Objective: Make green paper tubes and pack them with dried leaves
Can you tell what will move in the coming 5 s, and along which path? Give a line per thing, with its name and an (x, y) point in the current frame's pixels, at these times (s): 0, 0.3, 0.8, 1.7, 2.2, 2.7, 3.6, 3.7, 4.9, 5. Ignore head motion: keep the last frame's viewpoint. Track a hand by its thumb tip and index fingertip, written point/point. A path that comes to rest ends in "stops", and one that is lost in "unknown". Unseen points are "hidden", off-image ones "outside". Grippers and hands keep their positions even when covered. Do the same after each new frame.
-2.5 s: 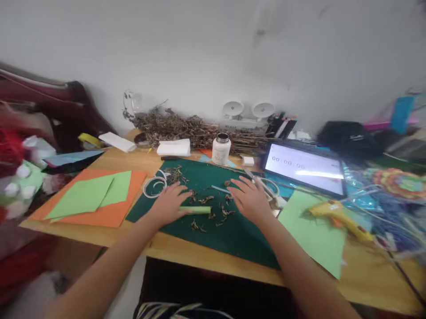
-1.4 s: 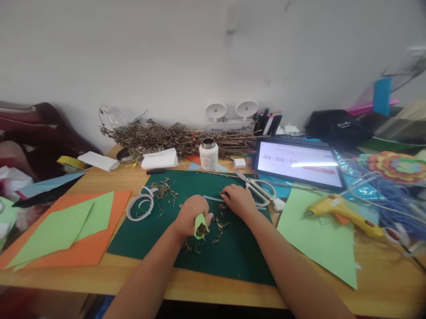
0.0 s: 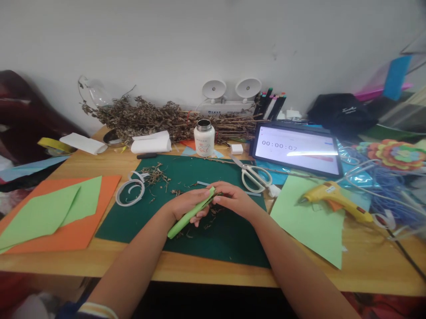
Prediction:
rolled green paper tube: (191, 213) (193, 213) (201, 198) (204, 196) (208, 192) (208, 193) (205, 193) (196, 189) (205, 181) (203, 180)
clump of dried leaves: (214, 191) (214, 191) (215, 192) (218, 186) (214, 189) (214, 192) (216, 193) (222, 185) (228, 185) (228, 185)
left hand: (212, 190)/(214, 201) (214, 192)/(215, 200) (211, 203)/(215, 190) (213, 193)/(214, 185) (209, 192)/(215, 188) (210, 190)/(216, 185) (201, 185)/(205, 185) (195, 180)/(197, 183) (197, 180)/(197, 178) (194, 179)/(192, 176)
right hand: (214, 198)/(211, 199) (214, 195)/(217, 203) (222, 187)/(225, 187) (223, 185)/(224, 180) (220, 188)/(224, 187) (219, 186)/(214, 186) (217, 196)/(218, 194) (226, 185)/(226, 184) (194, 210)/(198, 206) (196, 210)/(199, 208)

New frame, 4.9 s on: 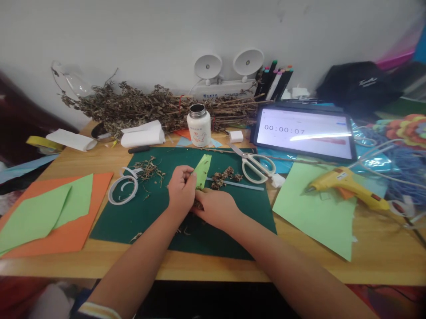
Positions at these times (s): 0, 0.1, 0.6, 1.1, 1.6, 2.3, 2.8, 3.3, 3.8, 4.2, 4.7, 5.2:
rolled green paper tube: (201, 175) (198, 174) (180, 169) (191, 169) (188, 170) (190, 171) (200, 167) (200, 171) (187, 163) (192, 166) (190, 168) (184, 169)
left hand: (192, 174)/(192, 171) (189, 172)/(186, 169) (175, 167)/(168, 161) (186, 174)/(182, 162) (184, 168)/(177, 161) (185, 168)/(180, 162) (196, 181)/(201, 178) (196, 182)/(198, 178) (189, 175)/(191, 168) (197, 178)/(196, 173) (198, 180)/(195, 180) (195, 180)/(199, 177)
right hand: (190, 206)/(196, 201) (192, 205)/(196, 202) (216, 180)/(217, 167) (194, 201)/(194, 192) (198, 207)/(194, 195) (201, 202)/(200, 201) (203, 200)/(202, 197) (204, 198)/(212, 200) (206, 184)/(207, 173) (215, 184)/(215, 190) (217, 182)/(209, 172) (233, 170)/(225, 162)

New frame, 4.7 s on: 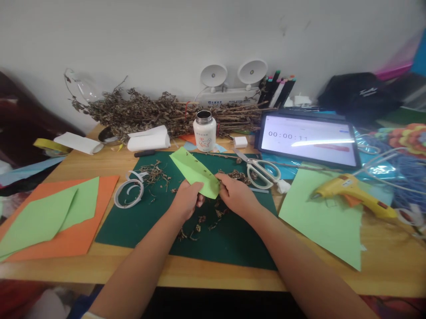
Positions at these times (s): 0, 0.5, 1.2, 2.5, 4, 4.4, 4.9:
rolled green paper tube: (196, 173) (191, 174) (193, 177) (105, 145) (127, 159) stops
green paper sheet: (37, 221) (37, 221) (37, 221) (37, 221) hidden (246, 289) (329, 250)
left hand: (204, 184)/(202, 185) (202, 184)/(206, 182) (205, 184)/(209, 175) (103, 155)/(107, 160) unknown
right hand: (223, 187)/(214, 177) (239, 176)/(231, 167) (221, 190)/(223, 193) (225, 187)/(224, 194) (249, 231)/(203, 203) (266, 276)/(253, 271) (363, 262)/(348, 244)

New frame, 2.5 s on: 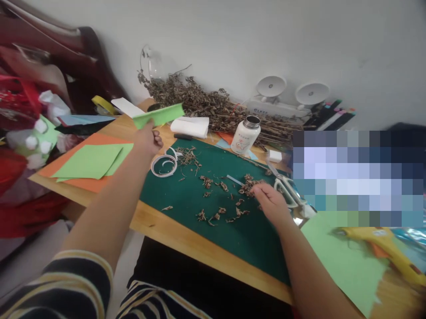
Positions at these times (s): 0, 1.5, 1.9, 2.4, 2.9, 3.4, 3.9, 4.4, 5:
rolled green paper tube: (158, 116) (169, 134) stops
green paper sheet: (88, 161) hidden (253, 279) (341, 281) (275, 260) (253, 264) (270, 264) (262, 255) (262, 255)
right hand: (254, 188)/(249, 194) (291, 226)/(242, 192) (278, 274)/(261, 268) (376, 304)/(361, 285) (305, 280)/(284, 256) (340, 294)/(324, 267) (313, 200)/(310, 187) (297, 197)/(284, 186) (282, 191)/(284, 171)

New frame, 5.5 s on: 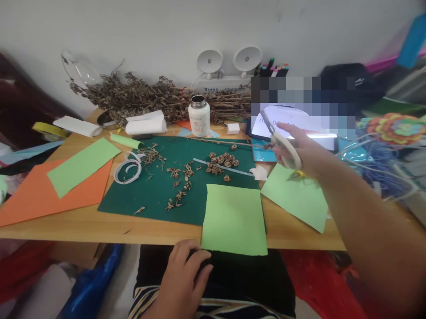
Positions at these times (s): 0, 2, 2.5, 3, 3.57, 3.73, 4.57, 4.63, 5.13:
green paper sheet: (234, 219) (234, 215) (238, 220) (242, 222) (242, 225) (241, 224) (240, 216) (239, 216) (237, 219)
white-handled scissors: (280, 142) (294, 217) (288, 278) outside (257, 292) (253, 286) (246, 275) stops
left hand: (204, 265)/(208, 259) (216, 230)/(232, 257) (227, 246)/(241, 263) (224, 240)/(238, 272) (229, 247)/(237, 282) (231, 246)/(237, 281) (226, 243)/(235, 274) (227, 243)/(235, 274) (227, 246)/(231, 272)
right hand: (269, 149)/(275, 126) (284, 202)/(296, 161) unknown

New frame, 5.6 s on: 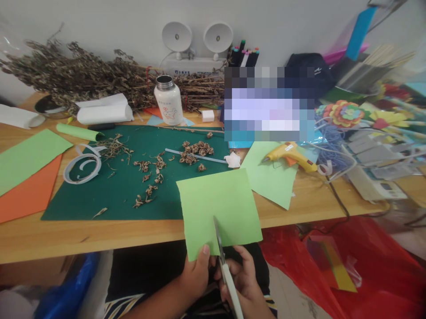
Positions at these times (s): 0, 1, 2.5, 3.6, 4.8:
green paper sheet: (218, 212) (220, 213) (226, 221) (219, 227) (185, 231)
white-handled scissors: (224, 263) (224, 260) (227, 253) (234, 243) (240, 182)
left hand: (207, 242)/(210, 267) (207, 244)/(209, 264) (210, 255)/(217, 250) (215, 264)/(221, 252) (189, 237)/(185, 268)
right hand: (226, 282)/(234, 245) (224, 281)/(235, 287) (229, 271)/(228, 265) (237, 261)/(235, 247) (237, 177)/(242, 176)

